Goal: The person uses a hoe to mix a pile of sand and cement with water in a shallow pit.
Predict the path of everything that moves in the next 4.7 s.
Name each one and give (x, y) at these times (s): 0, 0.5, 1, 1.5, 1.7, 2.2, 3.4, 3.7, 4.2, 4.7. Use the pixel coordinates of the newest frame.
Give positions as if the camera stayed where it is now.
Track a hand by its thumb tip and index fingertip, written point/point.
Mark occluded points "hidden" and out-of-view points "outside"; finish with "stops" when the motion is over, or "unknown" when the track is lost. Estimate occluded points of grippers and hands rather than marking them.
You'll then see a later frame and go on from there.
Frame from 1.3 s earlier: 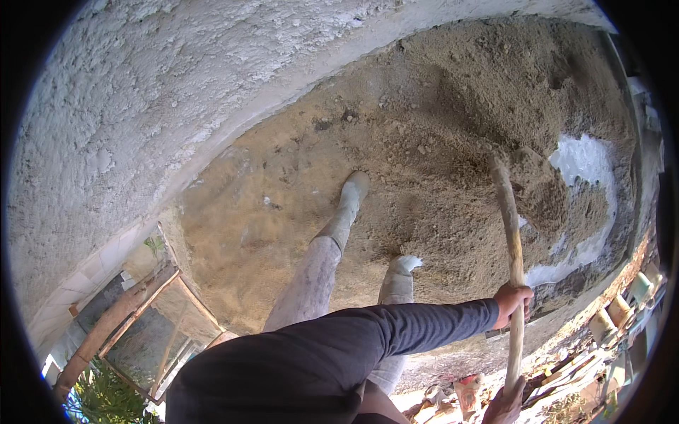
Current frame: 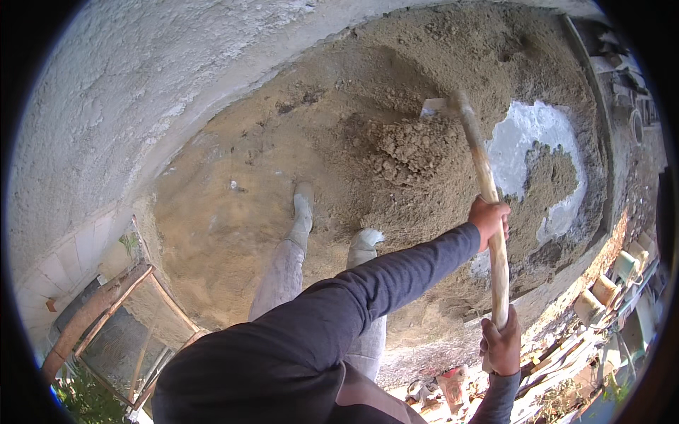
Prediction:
hoe with wooden handle and metal blade: (488, 193) (331, 157) (408, 203) (322, 232) (187, 187) (191, 219) (240, 207) (299, 265) (308, 316) (262, 328)
left hand: (510, 210)/(504, 207) (343, 146)/(342, 149) (419, 198)/(415, 202) (342, 215)/(334, 218) (200, 187)/(200, 187) (191, 236)/(189, 236) (229, 226)/(235, 205) (272, 276)/(265, 268) (304, 324)/(299, 325) (264, 340)/(258, 333)
right hand: (488, 321)/(498, 307) (354, 233)/(356, 219) (443, 281)/(454, 267) (387, 358)/(395, 340) (353, 349)/(358, 344) (324, 359)/(332, 355) (223, 370)/(224, 371) (349, 377)/(349, 374) (384, 396)/(384, 393) (425, 374)/(425, 370)

